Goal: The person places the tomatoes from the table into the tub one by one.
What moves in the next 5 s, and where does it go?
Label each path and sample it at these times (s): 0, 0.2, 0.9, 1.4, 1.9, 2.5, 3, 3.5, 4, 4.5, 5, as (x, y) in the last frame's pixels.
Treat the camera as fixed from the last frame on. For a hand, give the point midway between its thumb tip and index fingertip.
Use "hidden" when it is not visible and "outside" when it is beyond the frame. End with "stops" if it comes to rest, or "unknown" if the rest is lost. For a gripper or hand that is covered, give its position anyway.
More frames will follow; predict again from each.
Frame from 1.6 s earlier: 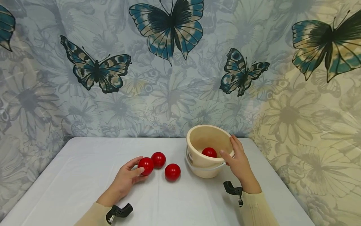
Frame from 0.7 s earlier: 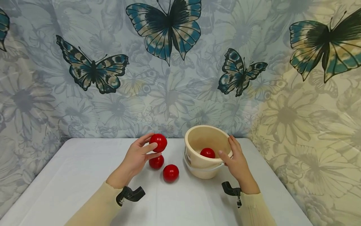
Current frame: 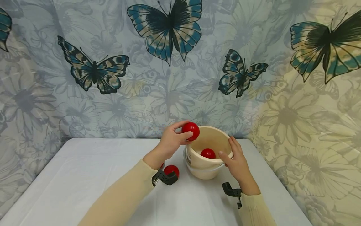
red tomato: (191, 131) (193, 132) (200, 149) stops
left hand: (196, 127) (199, 127) (201, 127) (199, 127) (194, 127) (155, 150) (132, 168) (143, 165) (158, 160) (165, 160) (161, 159)

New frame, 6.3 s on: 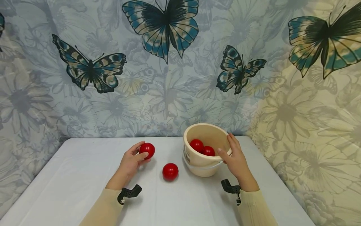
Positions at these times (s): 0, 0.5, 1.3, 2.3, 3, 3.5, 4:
red tomato: (147, 151) (162, 147) (188, 138) (200, 137) (214, 149) stops
left hand: (151, 148) (166, 144) (195, 134) (210, 134) (211, 134) (209, 135) (195, 143)

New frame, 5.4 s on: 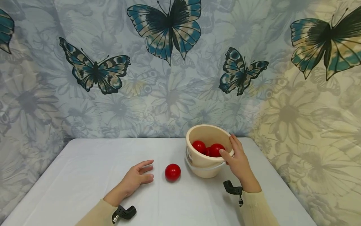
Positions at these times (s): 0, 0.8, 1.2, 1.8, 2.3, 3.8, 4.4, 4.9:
red tomato: (173, 173) (173, 173) (173, 172) (173, 172) (173, 171) (193, 135) (200, 138) (204, 143)
left hand: (157, 169) (175, 169) (179, 170) (182, 171) (180, 171) (200, 132) (209, 136) (209, 137)

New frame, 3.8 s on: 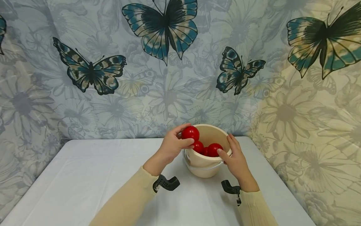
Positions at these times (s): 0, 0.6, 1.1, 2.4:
red tomato: (191, 135) (197, 138) (202, 143) (204, 154)
left hand: (198, 132) (206, 136) (206, 137) (191, 140)

